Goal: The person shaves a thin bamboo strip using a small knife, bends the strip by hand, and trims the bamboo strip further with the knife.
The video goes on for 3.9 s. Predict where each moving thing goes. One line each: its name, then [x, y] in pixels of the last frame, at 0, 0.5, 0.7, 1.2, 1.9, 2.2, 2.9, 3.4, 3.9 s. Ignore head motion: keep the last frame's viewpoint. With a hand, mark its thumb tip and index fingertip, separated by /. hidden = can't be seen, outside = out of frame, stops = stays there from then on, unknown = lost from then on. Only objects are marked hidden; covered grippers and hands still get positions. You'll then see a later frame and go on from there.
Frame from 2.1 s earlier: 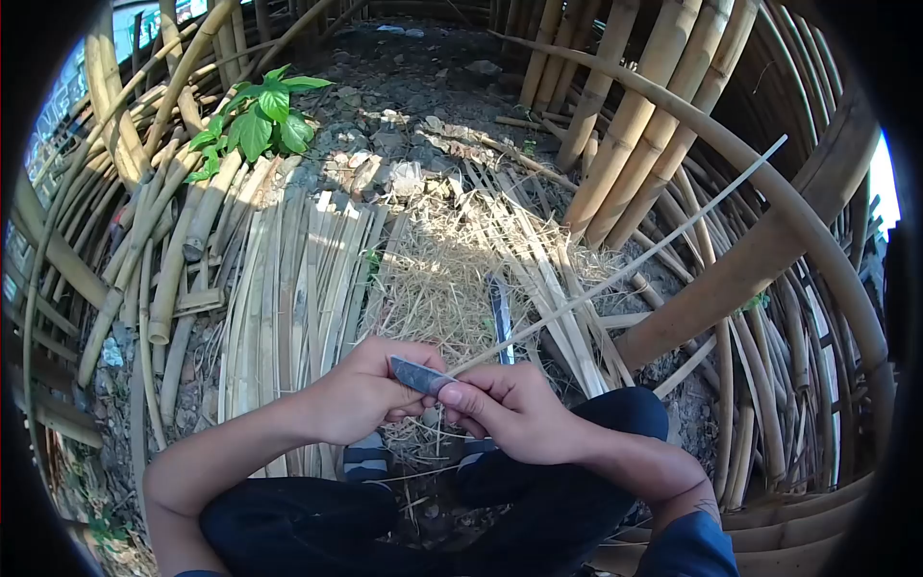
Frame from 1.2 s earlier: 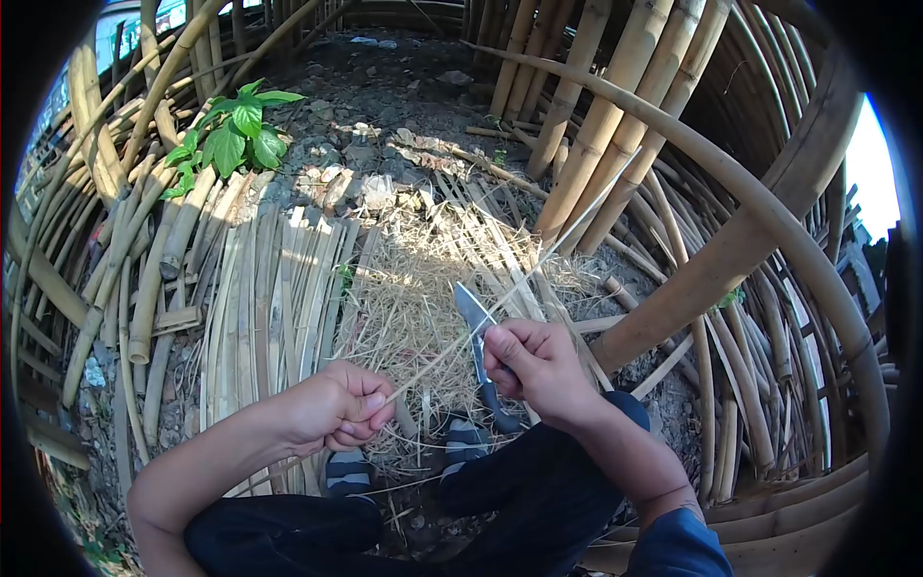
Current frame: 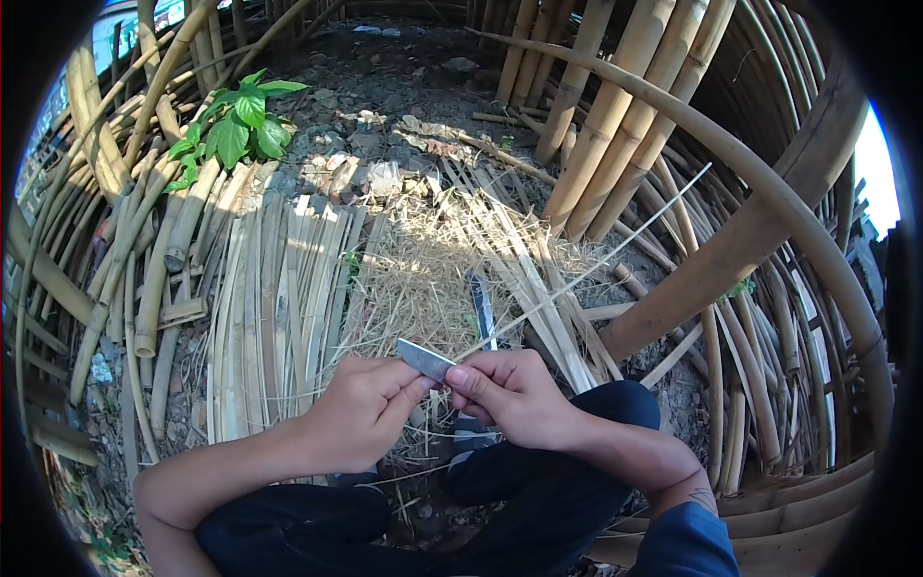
thin bamboo strip: [577, 280] [548, 292] [535, 283] [520, 263] [530, 290] [527, 302] [556, 273] [531, 291] [516, 274]
small knife with blue handle: [444, 371] [485, 332] [551, 276] [562, 278] [552, 280] [625, 254] [480, 344] [575, 272] [543, 292]
left hand: [425, 383]/[434, 384] [412, 388]/[416, 388] [394, 387]/[398, 383] [381, 364]/[383, 364] [388, 391]/[394, 388] [365, 396]/[369, 397] [415, 390]/[420, 385] [389, 393]/[396, 394] [392, 373]/[394, 370]
right hand: [449, 371]/[454, 405] [491, 329]/[492, 370] [557, 270]/[553, 311] [566, 276]/[551, 311] [553, 279]/[547, 321] [626, 240]/[621, 273] [484, 341]/[485, 379] [582, 263]/[578, 306] [549, 289]/[543, 328]

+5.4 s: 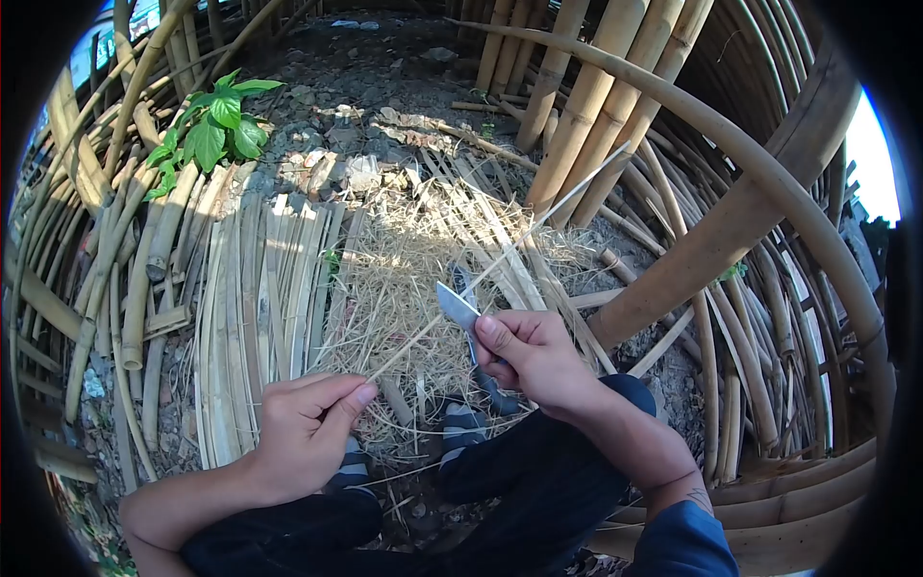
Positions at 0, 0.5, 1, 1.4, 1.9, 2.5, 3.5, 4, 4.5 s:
thin bamboo strip: [498, 263] [504, 281] [519, 301] [513, 292] [505, 283] [484, 297] [473, 306] [460, 310] [464, 308]
small knife with blue handle: [473, 320] [475, 320] [442, 361] [469, 338] [495, 306] [555, 258] [542, 269] [567, 253] [591, 251]
left hand: [365, 393]/[370, 388] [366, 395]/[370, 390] [381, 396]/[385, 391] [380, 394]/[383, 386] [372, 395]/[376, 386] [365, 397]/[368, 391] [359, 398]/[363, 401] [354, 394]/[358, 397] [347, 394]/[348, 399]
right hand: [474, 324]/[476, 364] [480, 318]/[483, 360] [448, 360]/[458, 398] [474, 330]/[480, 377] [507, 297]/[511, 341] [556, 247]/[558, 280] [546, 262]/[553, 301] [570, 245]/[574, 275] [590, 236]/[593, 262]

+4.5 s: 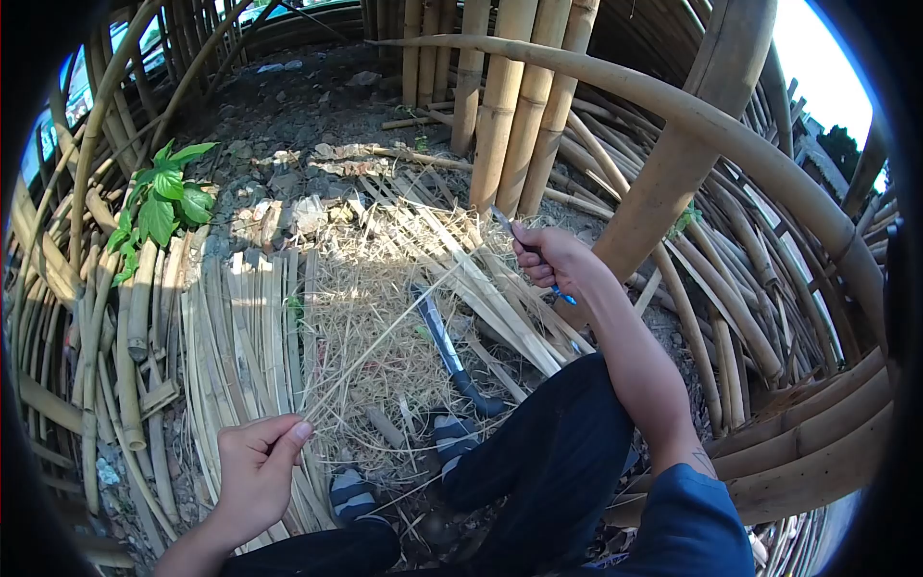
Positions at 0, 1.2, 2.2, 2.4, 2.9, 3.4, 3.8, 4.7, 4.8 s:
thin bamboo strip: [392, 327] [413, 296] [364, 313] [400, 324] [400, 352] [409, 329] [353, 345] [460, 294] [456, 286]
small knife with blue handle: [519, 239] [481, 268] [480, 265] [379, 376] [482, 252] [548, 239] [602, 214] [374, 413] [376, 405]
left hand: [303, 428]/[308, 432] [386, 369]/[400, 363] [327, 374]/[338, 383] [356, 385]/[372, 405] [357, 402]/[370, 432] [333, 400]/[340, 403] [288, 392]/[291, 385] [352, 423]/[358, 442] [354, 417]/[362, 434]
right hand: [516, 225]/[523, 250] [485, 252]/[451, 278] [481, 265]/[477, 294] [388, 367]/[399, 395] [471, 260]/[461, 289] [519, 236]/[518, 243] [595, 185]/[595, 209] [374, 412]/[397, 446] [377, 404]/[398, 438]

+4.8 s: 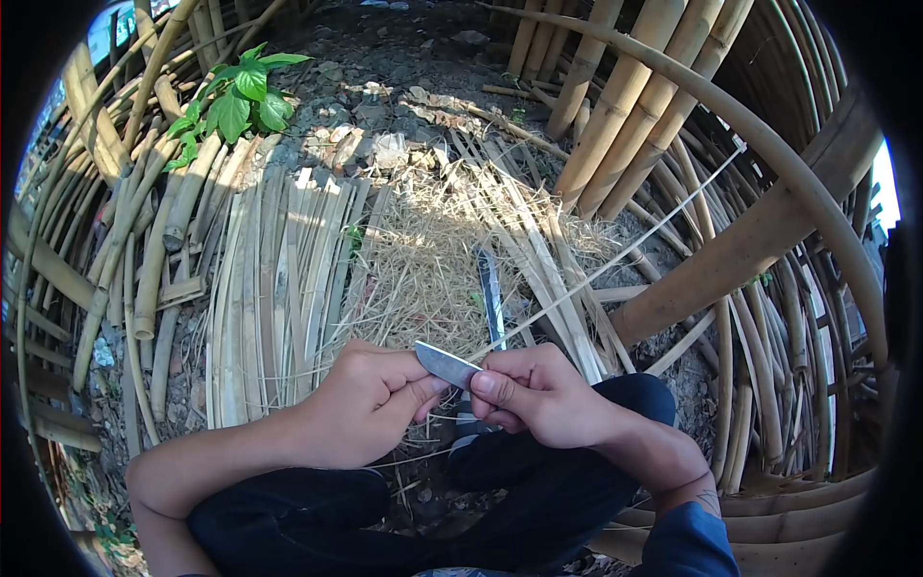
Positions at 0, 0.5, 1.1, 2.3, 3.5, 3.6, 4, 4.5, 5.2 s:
thin bamboo strip: [594, 276] [525, 281] [535, 296] [550, 276] [509, 275] [517, 276] [520, 274] [526, 297] [504, 286]
small knife with blue handle: [466, 375] [571, 276] [609, 259] [542, 294] [587, 271] [566, 288] [611, 255] [691, 253] [590, 280]
left hand: [438, 382]/[439, 402] [404, 373]/[416, 385] [375, 387]/[393, 389] [359, 384]/[390, 359] [329, 378]/[360, 331] [330, 378]/[365, 332] [329, 376]/[363, 335] [343, 371]/[375, 345] [418, 353]/[422, 354]
right hand: [471, 375]/[477, 416] [575, 273]/[572, 317] [614, 254]/[610, 292] [548, 294]/[550, 341] [592, 268]/[592, 313] [573, 283]/[576, 330] [615, 249]/[613, 285] [694, 224]/[674, 236] [609, 274]/[582, 287]

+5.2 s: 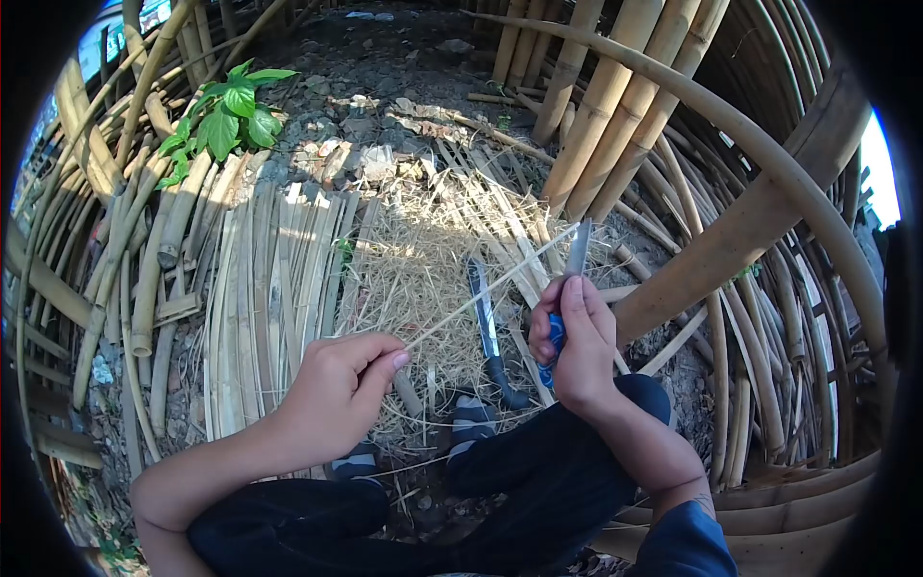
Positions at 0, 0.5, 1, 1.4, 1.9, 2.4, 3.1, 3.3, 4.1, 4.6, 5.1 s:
thin bamboo strip: [483, 291] [534, 310] [535, 306] [509, 298] [481, 307] [468, 304] [478, 303] [517, 304] [488, 300] [493, 300] [494, 296]
small knife with blue handle: [570, 281] [446, 374] [451, 371] [469, 351] [551, 271] [563, 270] [503, 303] [453, 358] [518, 285] [530, 282] [546, 272]
left hand: [402, 359]/[407, 361] [425, 385]/[440, 386] [423, 381]/[440, 384] [412, 374]/[426, 381] [389, 375]/[402, 387] [379, 378]/[390, 379] [395, 379]/[406, 369] [408, 381]/[419, 371] [390, 374]/[404, 356] [384, 375]/[399, 363] [395, 373]/[403, 362]
right hand: [588, 274]/[562, 289] [449, 383]/[445, 404] [460, 379]/[460, 398] [474, 358]/[479, 380] [556, 269]/[554, 302] [563, 273]/[550, 300] [506, 305]/[507, 345] [457, 360]/[467, 395] [525, 283]/[520, 322] [538, 284]/[536, 324] [553, 268]/[549, 309]

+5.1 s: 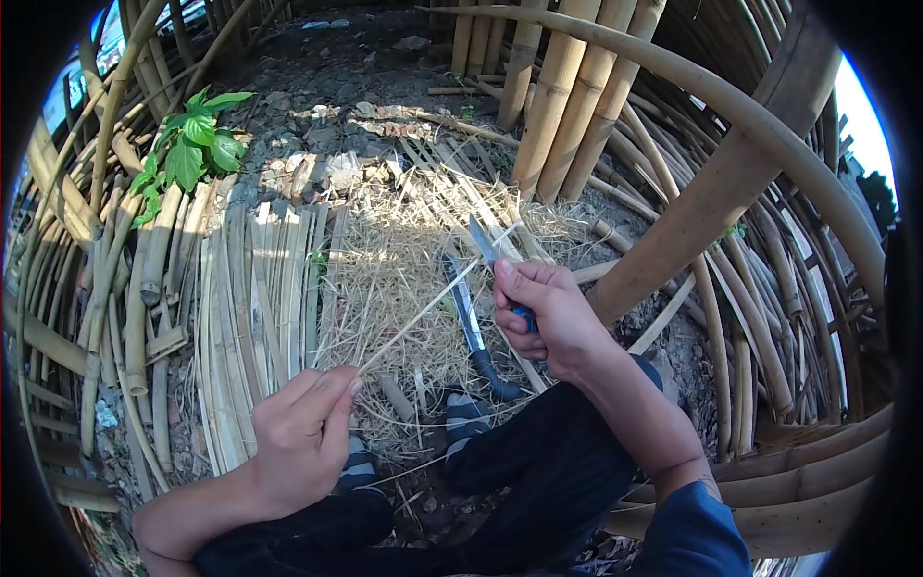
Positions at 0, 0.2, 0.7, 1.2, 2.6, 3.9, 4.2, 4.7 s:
thin bamboo strip: [440, 297] [427, 303] [430, 291] [450, 321] [505, 268] [444, 267] [501, 270] [448, 279]
small knife with blue handle: [496, 264] [511, 252] [542, 250] [602, 240] [388, 387] [448, 315] [380, 390] [491, 267]
left hand: [349, 388]/[355, 376] [344, 387]/[351, 376] [335, 380]/[342, 370] [355, 396]/[357, 383] [373, 401]/[385, 411] [338, 394]/[361, 396] [360, 410]/[371, 424] [331, 401]/[353, 401]
right hand: [503, 259]/[505, 302] [517, 248]/[520, 288] [542, 232]/[540, 264] [591, 209]/[581, 225] [394, 391]/[405, 426] [455, 318]/[462, 358] [383, 395]/[405, 433] [498, 263]/[495, 304]

